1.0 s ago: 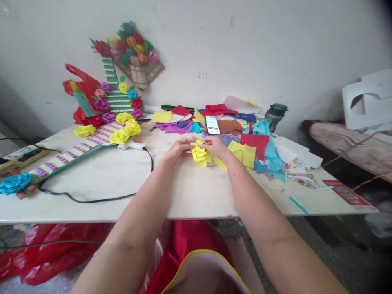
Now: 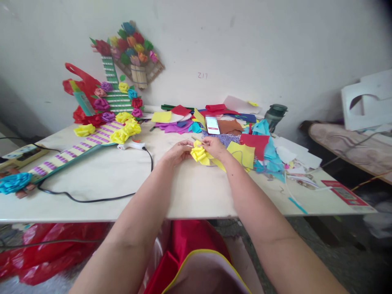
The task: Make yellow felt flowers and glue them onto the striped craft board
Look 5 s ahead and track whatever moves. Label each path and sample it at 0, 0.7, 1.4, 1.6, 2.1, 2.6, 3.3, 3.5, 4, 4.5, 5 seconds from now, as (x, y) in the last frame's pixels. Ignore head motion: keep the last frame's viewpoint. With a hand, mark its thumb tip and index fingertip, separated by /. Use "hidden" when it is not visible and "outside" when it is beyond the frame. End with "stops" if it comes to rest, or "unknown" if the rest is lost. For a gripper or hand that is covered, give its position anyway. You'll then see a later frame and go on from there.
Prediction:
yellow felt flower: (200, 153) (199, 151) (199, 153) (198, 153) (195, 157) (194, 158) (193, 158) (192, 157) (191, 158) (194, 158) (195, 158)
right hand: (200, 146)/(201, 147) (200, 144)/(201, 146) (197, 144)/(201, 147) (202, 138)/(202, 145) (199, 145)/(195, 144) (198, 146)/(194, 144) (198, 146)/(193, 144) (197, 146)/(192, 144) (197, 147)/(191, 142) (197, 146)/(193, 145) (197, 146)/(197, 151)

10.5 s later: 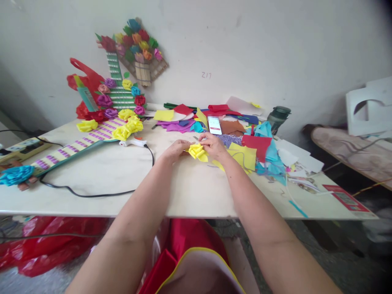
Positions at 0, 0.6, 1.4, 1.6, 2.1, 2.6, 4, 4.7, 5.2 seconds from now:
thin wooden stick: (200, 144) (200, 145) (201, 144) (201, 144) (201, 144) (202, 144) (203, 143) (206, 151) (206, 151)
right hand: (202, 145)/(197, 147) (200, 147)/(197, 149) (201, 146)/(197, 147) (201, 147)/(196, 147) (200, 145)/(196, 147) (199, 145)/(196, 146) (201, 143)/(198, 142) (201, 147)/(204, 153) (202, 148)/(206, 157)

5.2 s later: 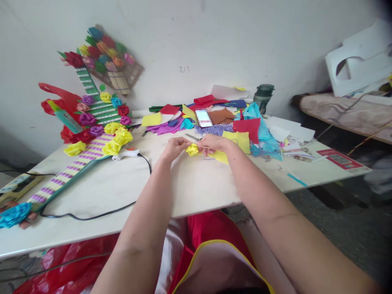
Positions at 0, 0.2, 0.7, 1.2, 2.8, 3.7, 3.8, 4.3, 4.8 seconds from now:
left hand: (193, 144)/(191, 145) (191, 143)/(189, 145) (191, 143)/(189, 145) (193, 145)/(191, 147) (192, 147)/(192, 148) (192, 145)/(191, 147) (191, 146)/(190, 148) (189, 147)/(189, 147) (183, 136)/(189, 144)
right hand: (194, 144)/(200, 152) (194, 139)/(197, 145) (195, 142)/(200, 150) (194, 149)/(201, 151) (199, 148)/(202, 150) (199, 146)/(204, 148) (199, 146)/(203, 148) (197, 146)/(198, 150) (197, 144)/(197, 149)

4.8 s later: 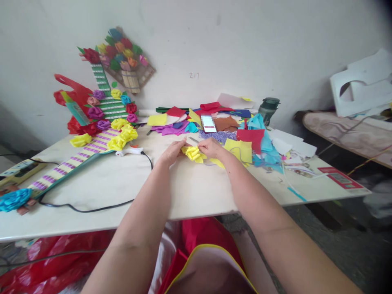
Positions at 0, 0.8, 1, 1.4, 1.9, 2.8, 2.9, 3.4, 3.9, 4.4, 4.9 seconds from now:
yellow felt flower: (195, 154) (195, 153) (196, 153) (196, 153) (197, 152) (193, 148) (193, 147) (193, 145) (196, 146) (194, 150) (190, 155)
thin wooden stick: hidden (195, 146) (195, 146) (196, 146) (196, 145) (206, 142) (206, 140) (206, 137) (206, 133) (201, 140) (197, 143)
left hand: (188, 139)/(192, 147) (189, 149)/(193, 147) (189, 149)/(193, 146) (190, 149)/(193, 147) (189, 149)/(193, 147) (185, 146)/(188, 144) (184, 146)/(188, 143) (185, 143)/(187, 141) (188, 147)/(189, 143) (188, 142)/(191, 141) (193, 148)/(192, 147)
right hand: (200, 148)/(200, 153) (200, 147)/(199, 150) (200, 146)/(198, 150) (200, 146)/(200, 150) (200, 146)/(204, 151) (203, 143)/(213, 148) (204, 143)/(214, 147) (202, 142)/(206, 145) (204, 140)/(205, 141) (201, 143)/(203, 145) (195, 144)/(193, 143)

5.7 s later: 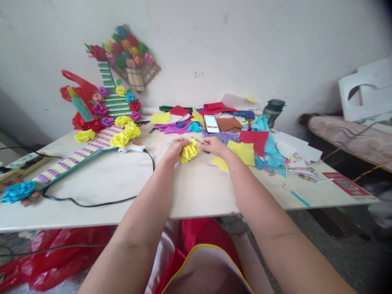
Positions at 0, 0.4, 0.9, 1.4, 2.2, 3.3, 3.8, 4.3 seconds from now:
right hand: (198, 146)/(204, 149) (200, 145)/(206, 147) (200, 144)/(205, 147) (198, 144)/(203, 146) (197, 143)/(198, 145) (198, 145)/(194, 145) stops

